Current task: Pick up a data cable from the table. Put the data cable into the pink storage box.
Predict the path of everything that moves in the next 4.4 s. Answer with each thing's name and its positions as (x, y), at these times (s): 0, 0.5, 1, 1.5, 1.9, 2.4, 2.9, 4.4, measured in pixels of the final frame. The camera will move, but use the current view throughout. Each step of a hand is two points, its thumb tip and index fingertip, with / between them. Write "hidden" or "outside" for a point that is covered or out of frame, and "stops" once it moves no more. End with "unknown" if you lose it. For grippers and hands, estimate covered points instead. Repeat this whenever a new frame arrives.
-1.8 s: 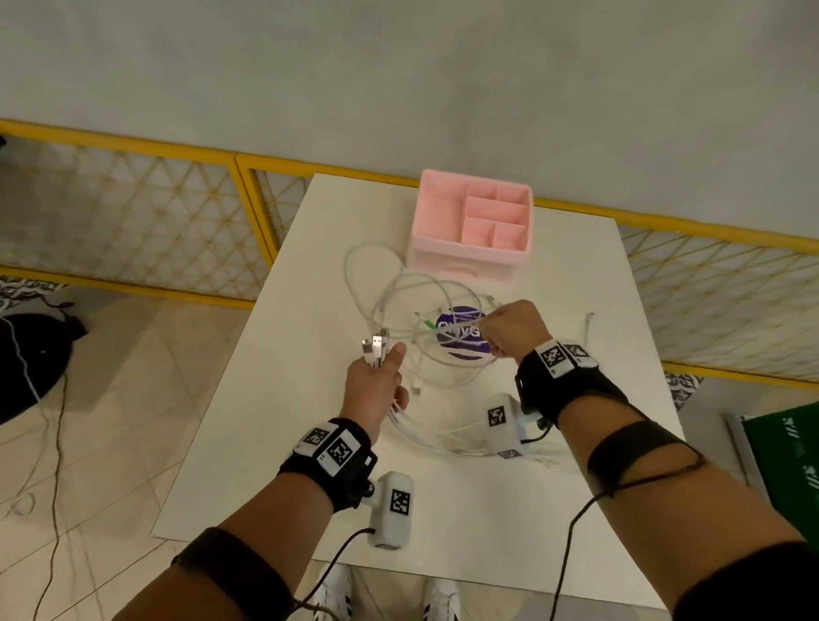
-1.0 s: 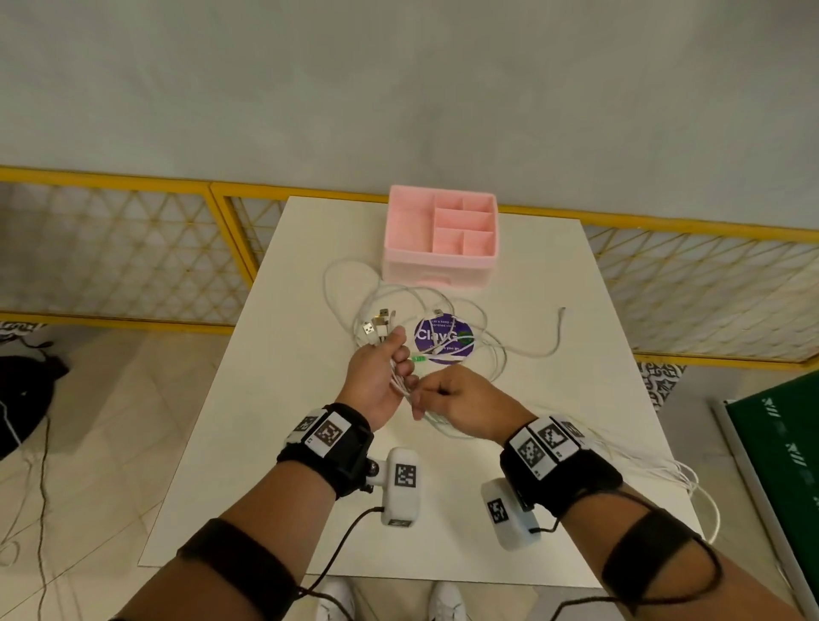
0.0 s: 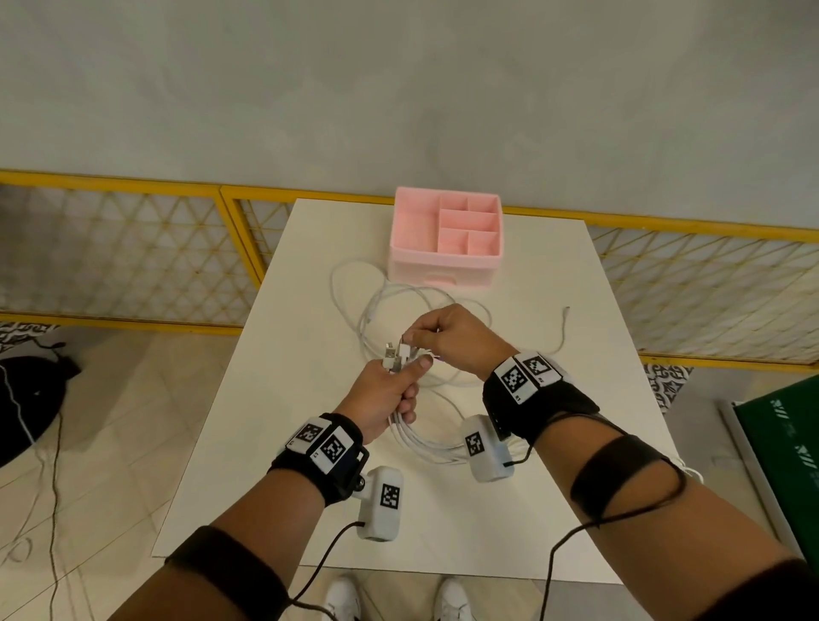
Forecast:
bundle of white data cables: (422, 448) (422, 447) (431, 437) (438, 425) (435, 431) (418, 437) (443, 413) (452, 434)
white cable with green tip: (436, 337) (436, 356) (435, 372) (425, 360) (449, 408) (426, 355) (486, 413) (523, 381)
left hand: (429, 359)/(418, 378) (427, 373)/(425, 376) (382, 332)/(376, 353) (387, 328)/(396, 345) (418, 350)/(417, 354) (420, 371)/(404, 367) (405, 317)/(416, 329) (374, 340)/(379, 350)
right hand: (410, 334)/(408, 341) (399, 343)/(397, 348) (450, 413)/(465, 419) (433, 361)/(417, 350) (445, 365)/(426, 374) (440, 297)/(431, 306) (436, 371)/(427, 374) (653, 304)/(658, 311)

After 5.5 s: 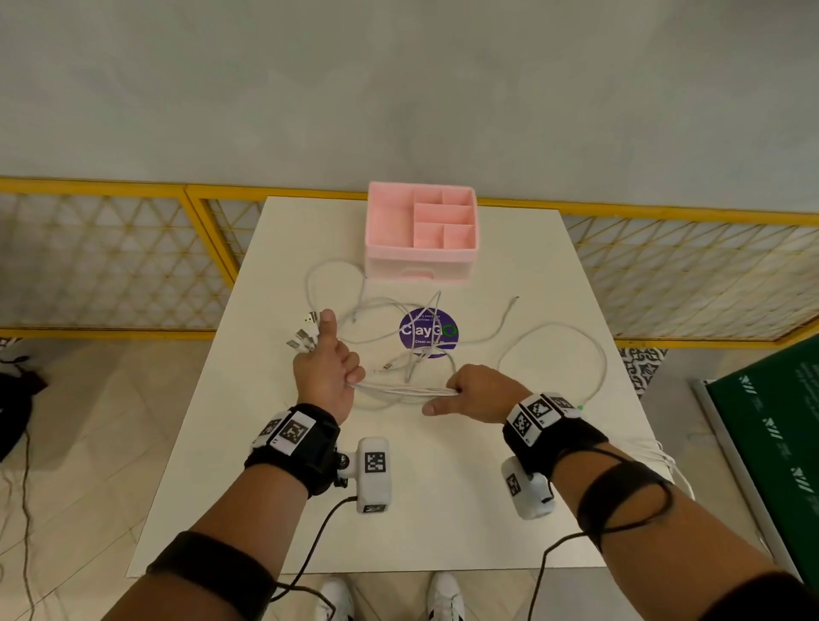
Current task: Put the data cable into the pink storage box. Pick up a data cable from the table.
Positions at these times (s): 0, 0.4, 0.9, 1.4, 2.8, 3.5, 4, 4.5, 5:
bundle of white data cables: (409, 391) (445, 409) (491, 400) (463, 434) (419, 425) (418, 427) (398, 427) (396, 431) (367, 385)
white cable with green tip: (557, 327) (597, 331) hidden hidden hidden hidden hidden hidden hidden
white data cable: (416, 352) (416, 352) (416, 352) (416, 352) (417, 318) (411, 368) (405, 360) (398, 353) (391, 346)
left hand: (331, 312)/(338, 340) (346, 353)/(330, 367) (345, 355)/(335, 372) (344, 362)/(330, 383) (358, 327)/(357, 357) (374, 340)/(362, 356) (376, 360)/(379, 357) (383, 366)/(382, 366) (342, 313)/(347, 330)
right hand: (423, 408)/(467, 409) (536, 414)/(561, 426) (671, 381)/(680, 398) (608, 458)/(636, 427) (432, 292)/(418, 302) (396, 403)/(398, 414) (367, 334)/(348, 324) (354, 333)/(348, 321) (350, 391)/(354, 371)

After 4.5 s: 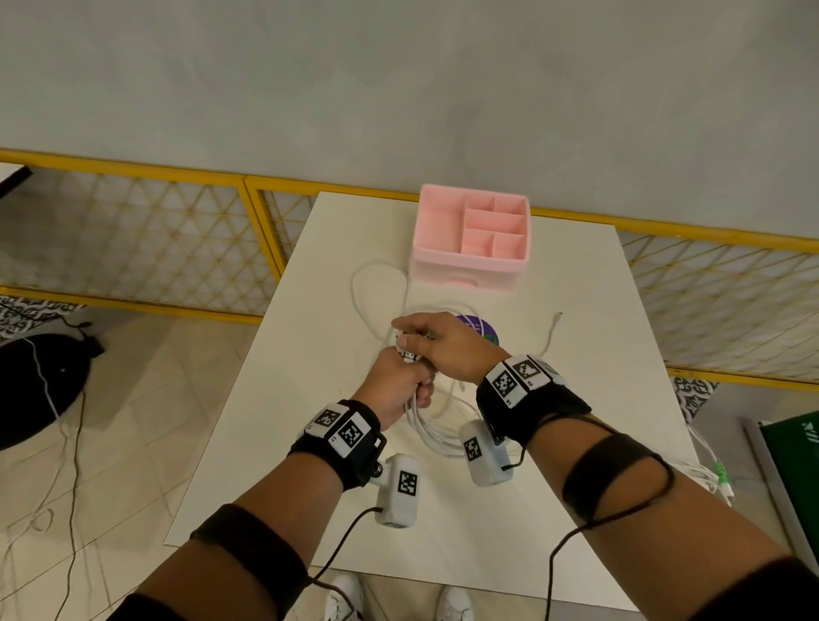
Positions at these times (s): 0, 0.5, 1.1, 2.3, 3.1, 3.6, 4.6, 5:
bundle of white data cables: (433, 439) (408, 389) (461, 449) (446, 433) (442, 432) (451, 425) (465, 440) (467, 443)
white data cable: (439, 360) (433, 352) (466, 387) (446, 420) (447, 372) (453, 372) (601, 323) (547, 357)
left hand: (424, 371)/(424, 372) (389, 314)/(392, 332) (408, 355)/(387, 374) (406, 350)/(402, 352) (417, 345)/(406, 345) (431, 339)/(416, 335) (367, 357)/(365, 366) (387, 346)/(385, 351)
right hand: (399, 336)/(393, 322) (391, 394)/(395, 374) (469, 393)/(476, 402) (450, 411)/(437, 407) (434, 352)/(429, 362) (447, 342)/(441, 359) (657, 331)/(648, 323) (562, 307)/(547, 308)

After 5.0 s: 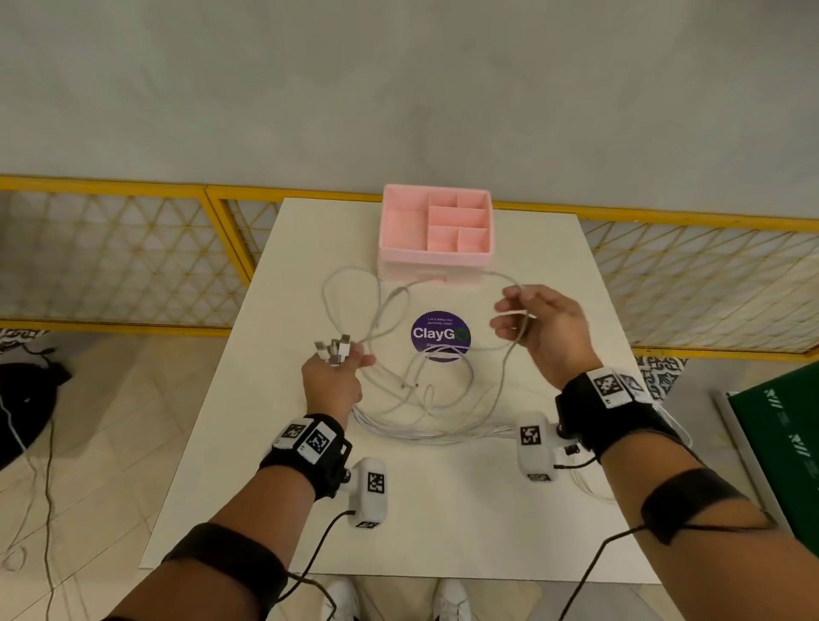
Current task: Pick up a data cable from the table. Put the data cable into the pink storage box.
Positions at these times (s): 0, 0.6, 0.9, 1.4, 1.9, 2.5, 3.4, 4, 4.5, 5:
bundle of white data cables: (442, 437) (435, 445) (430, 463) (423, 420) (446, 429) (445, 416) (415, 396) (424, 404) (477, 401) (491, 424)
white data cable: (512, 346) (409, 376) (425, 343) (448, 379) (531, 303) (515, 360) (567, 353) (567, 359) hidden hidden
left hand: (356, 347)/(355, 352) (401, 340)/(401, 346) (437, 381)/(433, 387) (404, 323)/(395, 325) (354, 352)/(351, 357) (363, 311)/(364, 320) (336, 341)/(335, 347) (333, 314)/(340, 319) (332, 332)/(329, 346) (371, 341)/(362, 362)
right hand: (522, 295)/(508, 298) (433, 375)/(414, 375) (424, 316)/(416, 324) (412, 339)/(409, 345) (545, 250)/(533, 247) (627, 315)/(616, 317) (445, 405)/(472, 422) (457, 426)/(490, 438) (604, 404)/(627, 419) (695, 416)/(694, 430)

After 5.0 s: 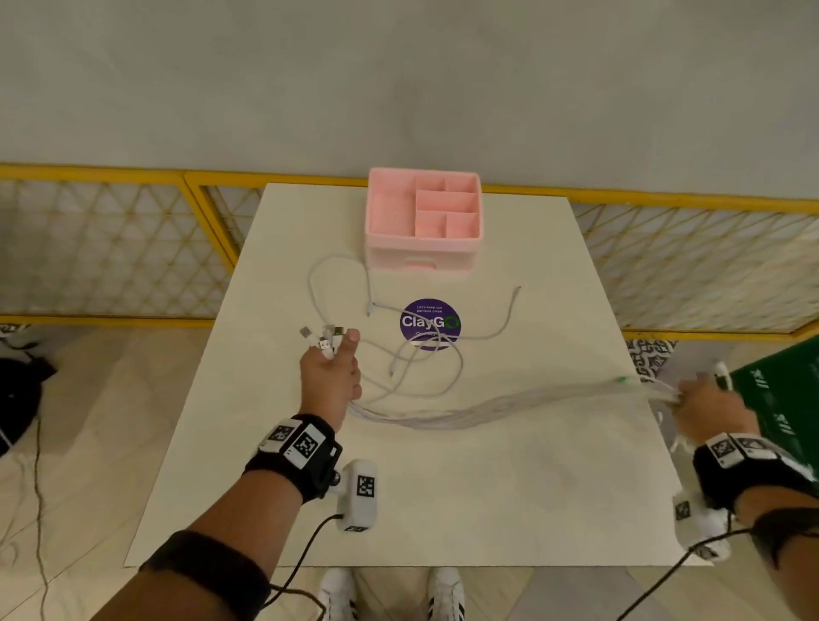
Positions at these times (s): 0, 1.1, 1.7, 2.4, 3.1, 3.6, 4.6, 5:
bundle of white data cables: (480, 412) (380, 458) (362, 423) (393, 439) (400, 405) (406, 413) (390, 400) (411, 415)
white data cable: (454, 339) (454, 339) (454, 339) (424, 345) (390, 349) (395, 362) (413, 381) (441, 347)
left hand: (355, 331)/(347, 353) (354, 386)/(352, 381) (351, 347)/(334, 359) (336, 363)/(321, 372) (347, 312)/(349, 329) (349, 323)/(345, 333) (324, 316)/(344, 328) (318, 311)/(331, 339)
right hand: (683, 400)/(682, 413) (330, 365)/(320, 356) (355, 433)/(386, 443) (430, 352)/(421, 354) (385, 332)/(378, 319) (394, 369)/(377, 366) (405, 399)/(394, 392) (458, 347)/(458, 349)

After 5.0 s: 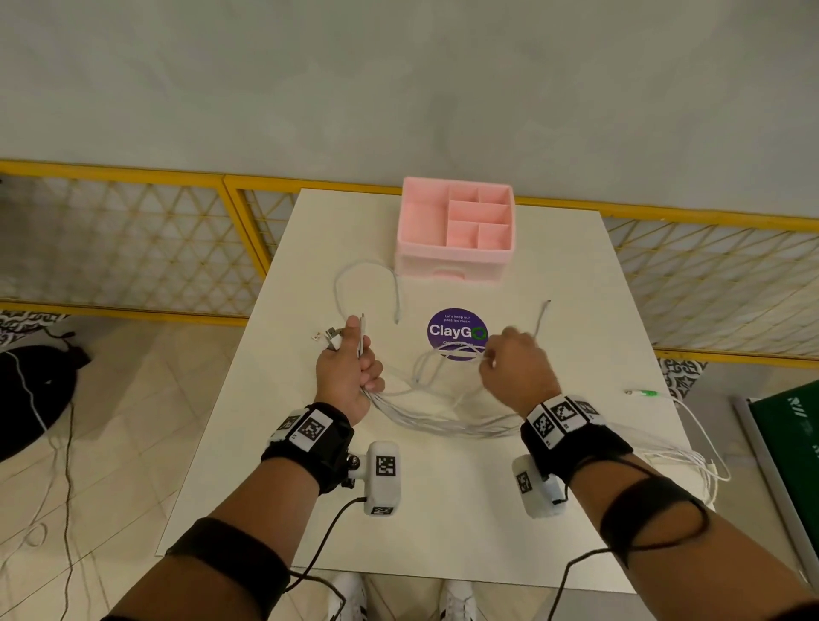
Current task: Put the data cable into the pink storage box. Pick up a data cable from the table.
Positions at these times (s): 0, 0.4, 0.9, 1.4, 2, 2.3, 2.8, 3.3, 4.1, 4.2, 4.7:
bundle of white data cables: (442, 425) (443, 437) (449, 437) (471, 455) (459, 427) (461, 439) (485, 436) (479, 427) (459, 398) (469, 395) (412, 401)
white data cable: (473, 359) (484, 335) (425, 362) (480, 314) (429, 365) (436, 386) (590, 358) hidden hidden hidden hidden
left hand: (354, 317)/(365, 345) (399, 325)/(393, 344) (432, 341)/(436, 351) (415, 378)/(412, 388) (414, 323)/(417, 331) (427, 350)/(422, 354) (394, 343)/(391, 354) (394, 318)/(388, 335) (328, 312)/(352, 341) (341, 314)/(361, 342) (352, 316)/(378, 345)
right hand: (489, 359)/(488, 361) (479, 300)/(461, 296) (458, 330)/(437, 345) (538, 252)/(555, 246) (443, 381)/(439, 370) (427, 384)/(426, 384) (664, 315)/(651, 310) (485, 359)/(495, 326) (522, 411)/(548, 419) (542, 407)/(561, 408) (399, 416)/(425, 424)

